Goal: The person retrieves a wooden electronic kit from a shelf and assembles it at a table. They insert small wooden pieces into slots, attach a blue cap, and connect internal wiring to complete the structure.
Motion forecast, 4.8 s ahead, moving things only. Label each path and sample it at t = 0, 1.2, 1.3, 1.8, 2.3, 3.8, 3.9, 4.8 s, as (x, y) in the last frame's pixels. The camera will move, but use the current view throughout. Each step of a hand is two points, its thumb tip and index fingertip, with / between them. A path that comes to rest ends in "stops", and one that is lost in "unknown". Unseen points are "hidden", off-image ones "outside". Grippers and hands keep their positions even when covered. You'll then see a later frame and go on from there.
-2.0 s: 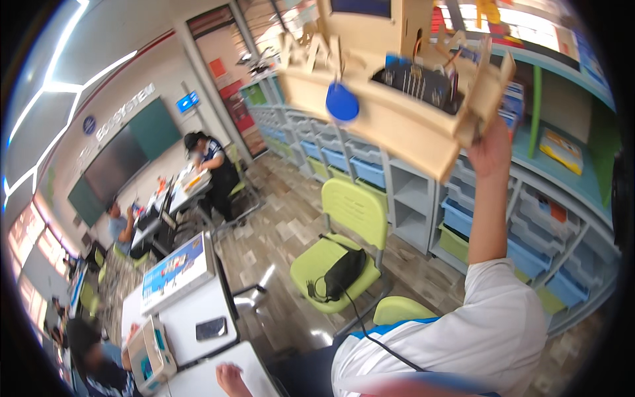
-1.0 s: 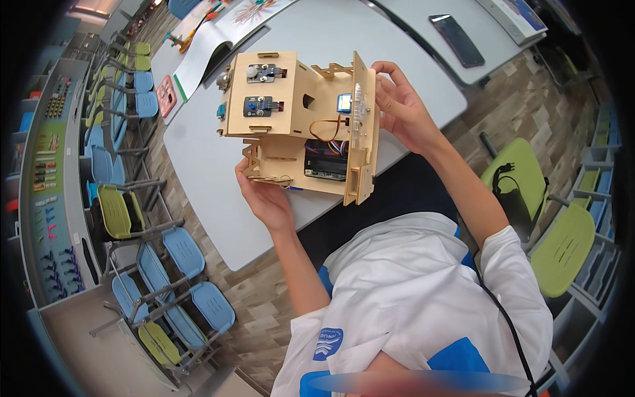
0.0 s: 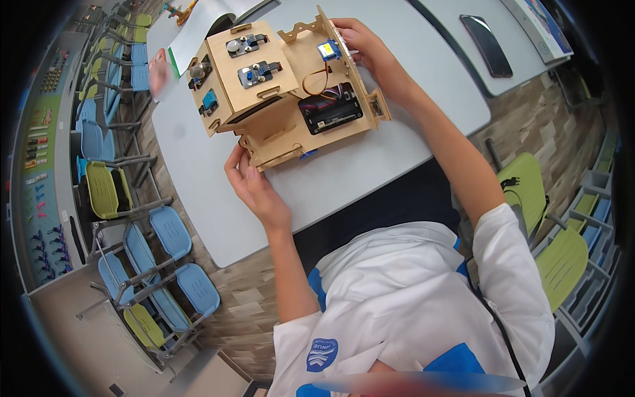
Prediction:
wooden model house with electronics: (288, 91) (288, 101) (287, 101) (288, 99) (286, 100) (283, 100) (284, 100) (274, 109)
blue key fob: (309, 154) (312, 160) (311, 160) (311, 159) (311, 160) (284, 172) (285, 172) (271, 181)
wooden zigzag fence piece: (279, 158) (286, 166) (286, 166) (286, 165) (284, 165) (258, 168) (259, 168) (244, 173)
wooden zigzag fence piece: (246, 147) hidden hidden hidden hidden (233, 150) (233, 150) (222, 152)
small flat wooden tabbed piece: (277, 134) hidden hidden hidden hidden (264, 144) (264, 144) (254, 151)
left hand: (249, 166)/(239, 143) (250, 191)/(236, 170) (250, 191)/(234, 169) (250, 190)/(231, 166) (249, 190)/(230, 166) (217, 176)/(225, 158) (216, 176)/(224, 157) (214, 177)/(221, 155)
right hand: (347, 32)/(324, 26) (369, 48)/(337, 13) (364, 48)/(335, 13) (375, 48)/(338, 11) (370, 50)/(336, 14) (347, 63)/(335, 46) (347, 64)/(335, 48) (352, 90)/(349, 75)

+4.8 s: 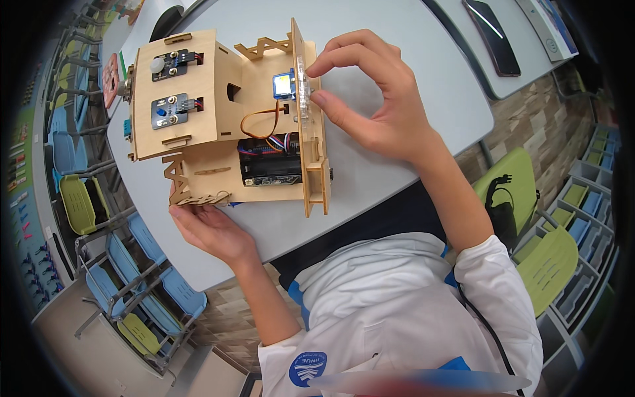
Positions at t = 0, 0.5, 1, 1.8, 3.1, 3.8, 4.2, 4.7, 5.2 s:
wooden model house with electronics: (231, 117) (230, 117) (224, 120) (220, 120) (218, 118) (233, 107) (237, 119) stops
blue key fob: (234, 204) (233, 205) (224, 208) hidden hidden (238, 194) (245, 197) stops
wooden zigzag fence piece: (203, 198) (203, 199) (198, 202) (194, 203) (193, 203) (209, 191) (216, 192) (217, 190) (221, 188)
small flat wooden tabbed piece: (212, 171) (211, 172) (204, 174) (201, 175) (198, 175) (212, 162) (216, 167) stops
left hand: (169, 210)/(176, 179) (169, 212)/(174, 179) (165, 213)/(173, 181) (163, 214)/(169, 182) (162, 212)/(167, 181) (171, 206)/(177, 172) (188, 191)/(180, 168) (192, 186)/(182, 168) (199, 181)/(186, 166)
right hand: (323, 96)/(319, 76) (321, 97)/(322, 84) (312, 104)/(319, 90) (314, 106)/(318, 89) (315, 98)/(322, 84) (354, 188)/(343, 140) (343, 181)/(332, 134) (342, 174)/(339, 136) (348, 170)/(341, 129)

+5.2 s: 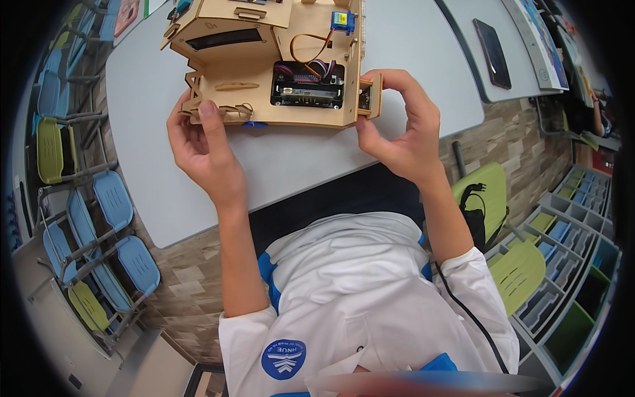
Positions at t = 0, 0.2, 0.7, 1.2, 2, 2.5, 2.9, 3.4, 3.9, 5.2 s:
wooden model house with electronics: (273, 48) (273, 45) (315, 41) (317, 36) (315, 34) (314, 34) (315, 34) (313, 34) (313, 33) (319, 43)
blue key fob: (255, 124) (254, 124) (323, 111) (322, 113) (320, 116) (325, 114) stops
wooden zigzag fence piece: (228, 111) (229, 110) (292, 101) (285, 107) (286, 106) (286, 104) (285, 104) (287, 105) (291, 103) (303, 98)
wooden zigzag fence piece: (192, 89) (193, 89) (249, 98) (252, 90) (251, 87) (251, 86) (252, 84) (252, 84) (252, 82) (253, 88)
small flat wooden tabbed piece: (236, 86) (236, 85) (287, 78) (285, 80) (286, 79) (288, 78) (287, 78) (287, 80) (291, 78) (301, 75)
left hand: (206, 101)/(192, 90) (201, 106)/(193, 90) (270, 115)/(245, 86) (280, 115)/(257, 86) (281, 114)/(261, 87) (283, 113)/(263, 86) (283, 112)/(265, 88) (286, 114)/(263, 87) (285, 114)/(266, 87) (288, 109)/(262, 82)
right hand: (358, 121)/(365, 79) (362, 121)/(372, 76) (318, 124)/(299, 85) (313, 98)/(306, 94) (320, 92)/(306, 90) (329, 94)/(305, 87) (337, 94)/(316, 92) (320, 92)/(305, 87) (332, 92)/(307, 87) (341, 98)/(331, 73)

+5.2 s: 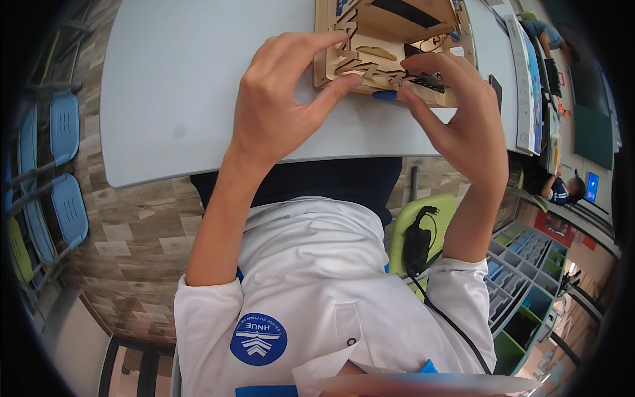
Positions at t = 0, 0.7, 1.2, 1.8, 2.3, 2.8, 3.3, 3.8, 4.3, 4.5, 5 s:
blue key fob: (386, 95) (419, 88) (377, 131) (253, 80) (255, 67) (229, 70) (234, 71) (248, 68) (268, 65) stops
wooden zigzag fence piece: (371, 72) (370, 73) (370, 73) (370, 73) (370, 73) (370, 73) (370, 73) (377, 75) (380, 74) (381, 75) (391, 77)
left hand: (345, 75)/(342, 39) (344, 77)/(337, 32) (349, 142)/(366, 127) (240, 101)/(255, 90) (247, 86)/(250, 73) (212, 76)/(209, 70) (215, 71)/(212, 62) (360, 85)/(366, 63) (367, 75)/(362, 67) (366, 74)/(365, 70) (389, 77)/(384, 77)
right hand: (405, 89)/(412, 66) (422, 92)/(434, 72) (390, 122)/(379, 93) (382, 123)/(378, 107) (401, 109)/(414, 88) (391, 97)/(402, 76) (395, 89)/(401, 74) (392, 87)/(395, 83) (385, 91)/(388, 78) (382, 94)/(388, 77) (388, 101)/(393, 90)

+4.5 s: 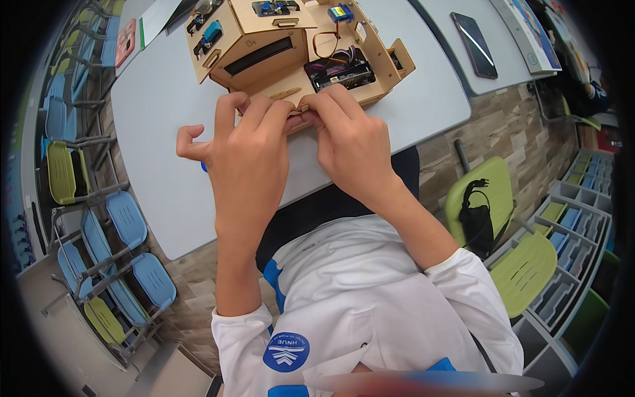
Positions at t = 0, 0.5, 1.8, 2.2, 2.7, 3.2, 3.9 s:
wooden zigzag fence piece: (296, 112) (304, 108) (186, 140) stops
left hand: (285, 119)/(281, 116) (302, 109)/(300, 111) (162, 126)/(171, 119) (247, 106)/(241, 120) (247, 106)/(238, 120) (242, 105)/(239, 123) (240, 108)/(234, 124)
right hand: (318, 120)/(308, 105) (328, 122)/(322, 112) (310, 138)/(299, 127) (291, 138)/(277, 119) (292, 132)/(274, 120) (293, 132)/(273, 122) (293, 130)/(272, 127)

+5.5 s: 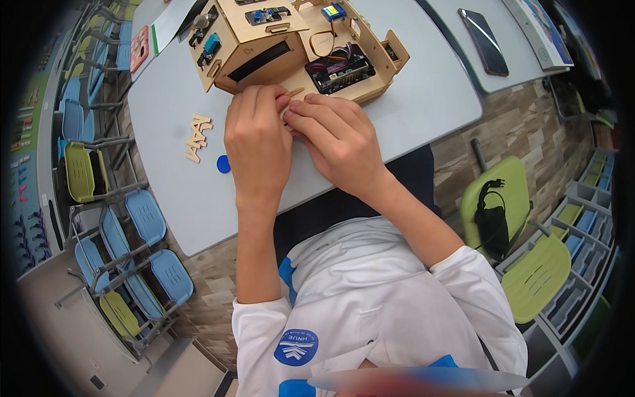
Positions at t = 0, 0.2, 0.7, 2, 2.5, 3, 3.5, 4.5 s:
wooden model house with electronics: (293, 52) (293, 52) (293, 52) (284, 50) (255, 56) (261, 58) (264, 55) (246, 63)
small flat wooden tabbed piece: (293, 93) (295, 87) (219, 121) hidden hidden hidden hidden hidden
left hand: (276, 104)/(280, 94) (275, 98)/(279, 90) (214, 125)/(217, 117) (260, 69)/(217, 18) (248, 66)/(202, 16) (252, 66)/(211, 13) (250, 66)/(209, 12) (232, 68)/(220, 65)
right hand: (307, 129)/(294, 112) (308, 122)/(296, 107) (308, 121)/(294, 108) (307, 124)/(297, 109) (274, 48)/outside (268, 43)/outside (262, 42)/outside (252, 58)/(242, 48)

